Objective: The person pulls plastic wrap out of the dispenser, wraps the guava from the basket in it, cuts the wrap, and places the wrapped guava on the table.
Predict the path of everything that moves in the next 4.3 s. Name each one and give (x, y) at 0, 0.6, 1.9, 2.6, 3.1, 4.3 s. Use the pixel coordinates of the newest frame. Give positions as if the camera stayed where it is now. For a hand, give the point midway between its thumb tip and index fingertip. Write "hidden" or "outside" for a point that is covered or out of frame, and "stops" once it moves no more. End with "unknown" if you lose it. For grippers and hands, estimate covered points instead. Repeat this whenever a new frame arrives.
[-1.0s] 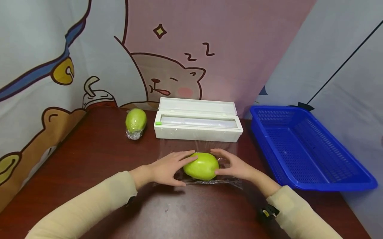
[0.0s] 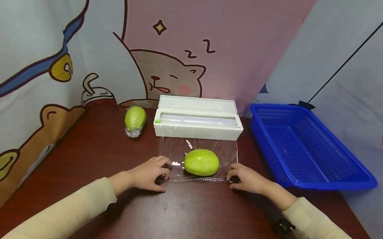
green guava: (202, 162) (202, 162) (202, 162) (199, 160) (198, 157) (198, 154)
clear plastic wrap sheet: (199, 158) (200, 156) (200, 155) (199, 152) (198, 151) (199, 149)
left hand: (170, 185) (173, 173) (179, 166) (183, 161) (188, 152) (196, 153)
right hand: (234, 186) (237, 178) (233, 166) (223, 157) (220, 150) (230, 153)

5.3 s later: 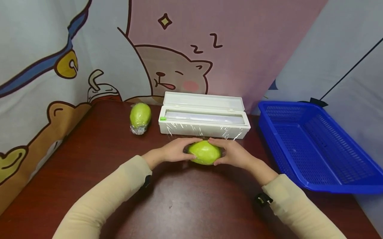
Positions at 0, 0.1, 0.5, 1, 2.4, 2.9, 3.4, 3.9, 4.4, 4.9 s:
green guava: (205, 153) (205, 152) (205, 150) (207, 146) (207, 147) (205, 144) (206, 142) (205, 140) (208, 137) (209, 136)
clear plastic wrap sheet: (205, 146) (205, 146) (205, 145) (207, 143) (207, 145) (206, 142) (206, 139) (205, 137) (207, 135) (208, 134)
left hand: (203, 149) (202, 146) (193, 152) (202, 150) (207, 141) (207, 138) (208, 134) (203, 126) (206, 139) (209, 136)
right hand: (215, 154) (215, 153) (215, 150) (216, 143) (219, 140) (217, 160) (219, 149) (218, 141) stops

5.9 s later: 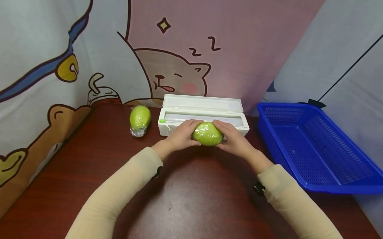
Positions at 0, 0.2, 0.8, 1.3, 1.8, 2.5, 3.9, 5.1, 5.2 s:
green guava: (208, 134) (207, 134) (206, 138) (205, 138) (205, 139) (204, 141) stops
clear plastic wrap sheet: (206, 132) (206, 132) (206, 135) (205, 136) (205, 136) (204, 138) stops
left hand: (207, 133) (206, 133) (205, 137) (202, 138) (202, 139) (201, 139) (201, 141) (204, 145) (203, 145)
right hand: (219, 135) (219, 134) (217, 138) (217, 139) (217, 140) (215, 141) (217, 142) (217, 148) (217, 148)

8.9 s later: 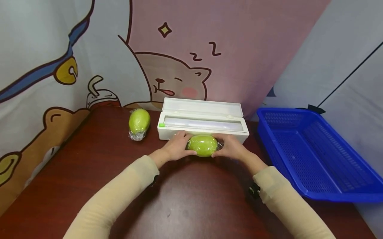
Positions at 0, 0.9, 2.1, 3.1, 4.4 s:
green guava: (203, 145) (202, 146) (200, 149) (204, 153) (203, 149)
left hand: (200, 146) (198, 146) (170, 124) (173, 122) (198, 152)
right hand: (215, 148) (214, 138) (208, 149) (211, 154) (215, 151)

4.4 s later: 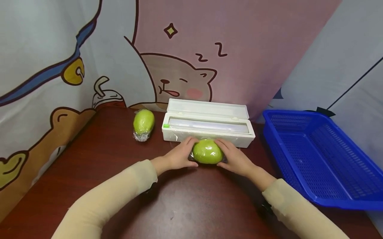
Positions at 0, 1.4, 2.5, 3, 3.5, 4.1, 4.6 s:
left hand: (203, 153) (203, 146) (203, 148) (202, 150) (198, 143) (173, 123) (174, 126)
right hand: (220, 153) (221, 149) (222, 149) (222, 151) (223, 151) (218, 155) (206, 136)

